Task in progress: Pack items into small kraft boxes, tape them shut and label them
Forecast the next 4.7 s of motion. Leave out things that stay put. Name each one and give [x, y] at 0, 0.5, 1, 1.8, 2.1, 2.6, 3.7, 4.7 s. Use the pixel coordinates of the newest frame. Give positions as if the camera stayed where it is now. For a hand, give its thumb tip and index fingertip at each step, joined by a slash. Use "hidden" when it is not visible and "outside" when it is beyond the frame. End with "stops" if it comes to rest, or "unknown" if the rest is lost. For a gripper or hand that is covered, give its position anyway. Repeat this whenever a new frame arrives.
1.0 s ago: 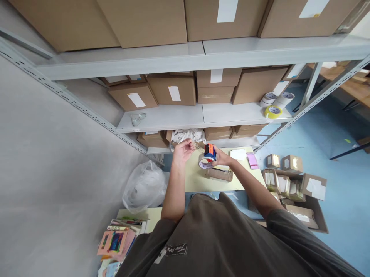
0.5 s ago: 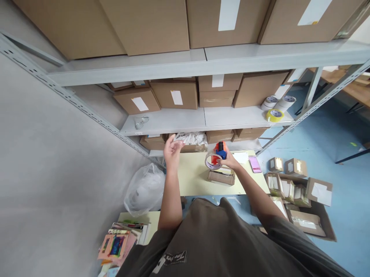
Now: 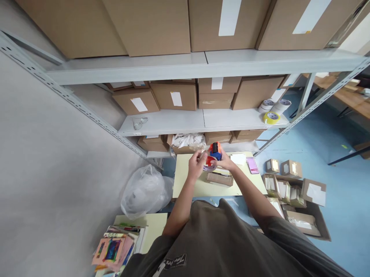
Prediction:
orange and blue tape dispenser: [214, 152] [214, 154] [214, 164] [216, 160] [213, 159] [210, 163] [215, 163] [213, 160]
nearly empty tape roll: [210, 164] [199, 161] [199, 161] [201, 162] [198, 157] hidden [176, 155] [201, 147]
left hand: [206, 154]/[206, 151] [204, 157]/[203, 154] [204, 159]/[205, 158] [200, 159]/[203, 156] [199, 158]/[200, 155] unknown
right hand: [211, 162]/[210, 146] [209, 164]/[212, 153] [212, 169]/[210, 160] [211, 168]/[213, 158] [208, 168]/[212, 156] [205, 171]/[209, 158] [211, 166]/[214, 161] [214, 159]/[209, 155]

